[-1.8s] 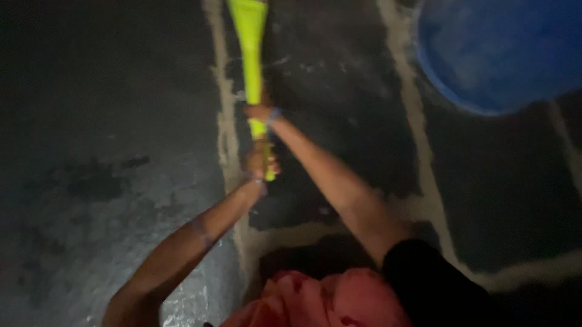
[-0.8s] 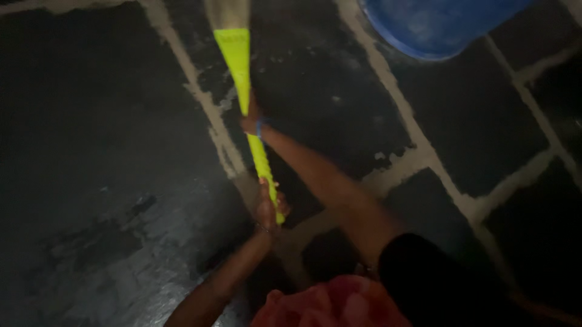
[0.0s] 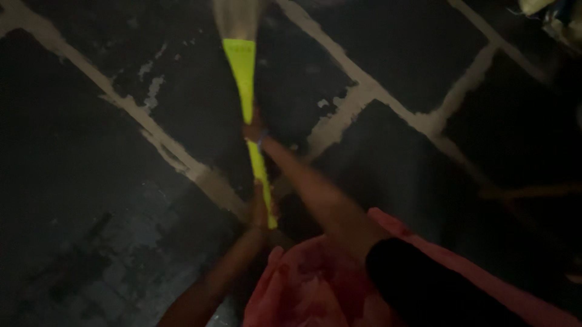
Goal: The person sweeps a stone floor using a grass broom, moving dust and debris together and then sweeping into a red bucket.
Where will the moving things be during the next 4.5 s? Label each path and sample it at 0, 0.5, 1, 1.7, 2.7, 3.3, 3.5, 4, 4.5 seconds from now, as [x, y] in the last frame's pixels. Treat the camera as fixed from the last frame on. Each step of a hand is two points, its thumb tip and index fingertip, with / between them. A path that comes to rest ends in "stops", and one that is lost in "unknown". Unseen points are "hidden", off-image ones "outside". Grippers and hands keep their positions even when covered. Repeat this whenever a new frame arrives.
grass broom with neon yellow-green handle: [244, 80] [240, 121] [349, 176] [104, 197] outside outside outside outside outside
left hand: [255, 181]/[273, 190] [228, 258]/[243, 265] [266, 261]/[268, 268] [155, 323]/[179, 313] outside outside outside outside outside
right hand: [240, 120]/[253, 97] [221, 167]/[242, 140] [298, 179]/[311, 170] [108, 230]/[125, 191] outside outside outside outside outside

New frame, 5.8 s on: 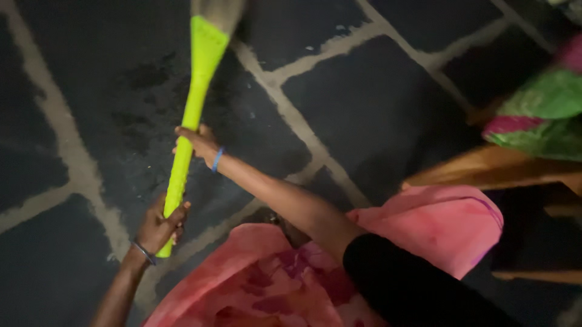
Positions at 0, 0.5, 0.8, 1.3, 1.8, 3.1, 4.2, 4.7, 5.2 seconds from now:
grass broom with neon yellow-green handle: [201, 77] [388, 79] [349, 43] [291, 25] [294, 55] outside [247, 3] outside outside
left hand: [186, 208]/[185, 198] [341, 130]/[339, 131] [328, 118]/[329, 123] [310, 112]/[313, 116] [298, 117]/[308, 125] [249, 44]/[260, 54] [255, 68]/[267, 80] [261, 47]/[268, 57] [259, 54]/[268, 64]
right hand: [178, 129]/[182, 132] [360, 84]/[358, 92] [328, 63]/[338, 65] [291, 81]/[301, 63] [286, 106]/[293, 86] [231, 29]/[233, 23] [249, 58]/[253, 37] [241, 30]/[236, 3] [248, 37]/[257, 16]

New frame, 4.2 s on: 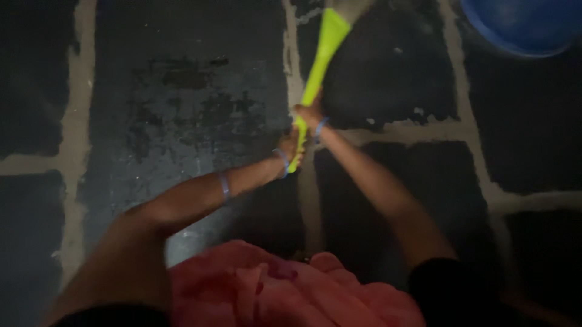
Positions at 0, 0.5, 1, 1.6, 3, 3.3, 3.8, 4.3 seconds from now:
grass broom with neon yellow-green handle: [324, 55] [290, 21] [343, 21] [280, 4] outside outside outside outside
left hand: [296, 127]/[303, 142] [310, 119]/[313, 129] [307, 116]/[312, 130] [306, 121]/[325, 131] [280, 58]/[288, 77] [222, 54]/[236, 66] [212, 7]/[225, 30] [289, 1]/[298, 15]
right hand: [296, 113]/[314, 88] [293, 97]/[305, 60] [308, 88]/[331, 67] [300, 96]/[309, 64] [284, 43]/[303, 25] [234, 50]/[251, 26] outside outside

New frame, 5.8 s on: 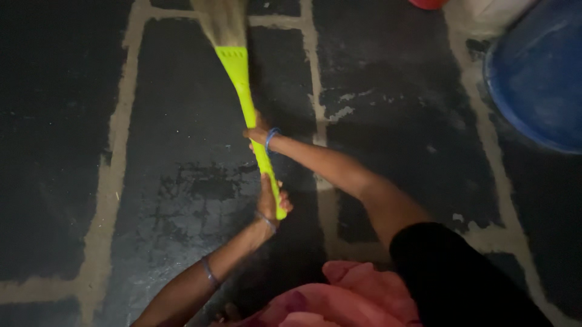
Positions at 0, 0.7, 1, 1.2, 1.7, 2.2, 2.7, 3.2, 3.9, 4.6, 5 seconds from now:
grass broom with neon yellow-green handle: [241, 84] [376, 82] [312, 71] [286, 71] [324, 104] [227, 100] [348, 87] [308, 78] [402, 92] [300, 68] [387, 74]
left hand: [261, 175]/[280, 184] [343, 159]/[352, 175] [315, 158]/[329, 168] [311, 163]/[326, 176] [290, 193]/[299, 211] [248, 194]/[266, 202] [302, 173]/[312, 190] [311, 168]/[323, 180] [355, 160]/[360, 177] [332, 170]/[346, 180] [350, 147]/[359, 157]
right hand: [245, 133]/[251, 111] [349, 119]/[363, 107] [303, 116]/[317, 96] [287, 122]/[291, 100] [298, 153]/[309, 141] [232, 148]/[237, 127] [315, 128]/[324, 123] [297, 122]/[303, 112] [365, 118]/[370, 119] [303, 121]/[312, 99] [352, 111]/[363, 104]

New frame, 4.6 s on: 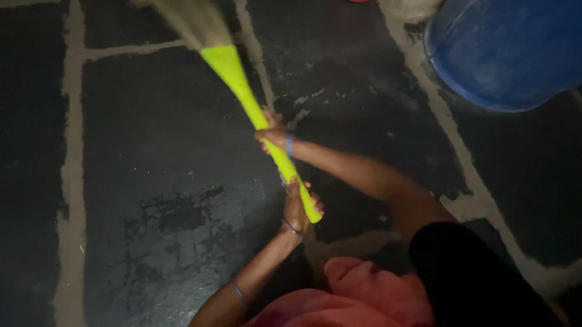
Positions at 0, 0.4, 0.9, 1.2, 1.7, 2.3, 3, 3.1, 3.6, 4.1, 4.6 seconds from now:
grass broom with neon yellow-green handle: [238, 84] [329, 73] [295, 47] [306, 48] [359, 39] [307, 23] [309, 26] [294, 18] outside [298, 5] outside
left hand: [290, 178]/[307, 185] [308, 150]/[319, 159] [324, 134]/[327, 140] [365, 148]/[361, 154] [395, 127]/[398, 132] [374, 114]/[387, 123] [330, 98]/[341, 111] [315, 91]/[326, 104] [305, 27]/[316, 45] [300, 74]/[310, 88] [345, 39]/[349, 44]
right hand: [256, 135]/[261, 111] [306, 114]/[316, 105] [289, 93]/[292, 93] [316, 101]/[317, 94] [358, 85]/[366, 70] [335, 76]/[340, 45] [311, 77]/[325, 59] [298, 71]/[310, 58] [278, 17]/[281, 3] [293, 59]/[306, 33] [321, 9]/outside

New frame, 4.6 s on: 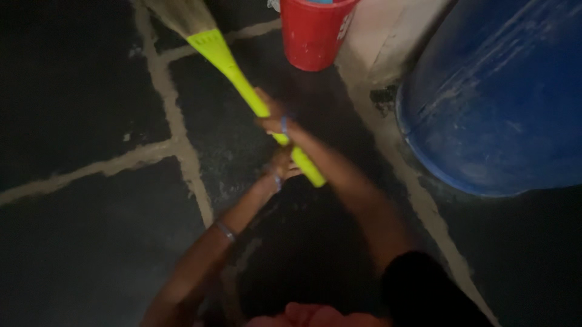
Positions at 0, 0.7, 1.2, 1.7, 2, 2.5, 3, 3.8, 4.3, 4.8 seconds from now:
grass broom with neon yellow-green handle: [227, 68] [260, 100] [270, 102] [308, 134] [254, 125] [257, 97] [236, 33] [228, 18] [194, 54] [190, 78]
red plastic bucket: [315, 30] [314, 14] [236, 8] [93, 61] [93, 81] [71, 67] [46, 67] stops
left hand: [294, 149]/[302, 148] [337, 24]/outside [239, 1]/outside [112, 71]/[104, 57] [92, 84]/[77, 62] [91, 86]/[70, 50] [138, 78]/[137, 71] [244, 107]/[259, 115] [233, 132]/[249, 136] [255, 180]/[273, 184]
right hand: [257, 121]/[257, 89] [302, 164]/[302, 135] [300, 161]/[307, 142] [335, 199]/[342, 174] [304, 195]/[307, 165] [278, 157]/[287, 129] [247, 85]/[256, 81] [236, 91]/[245, 77] [219, 113]/[215, 83] [229, 163]/[236, 131]

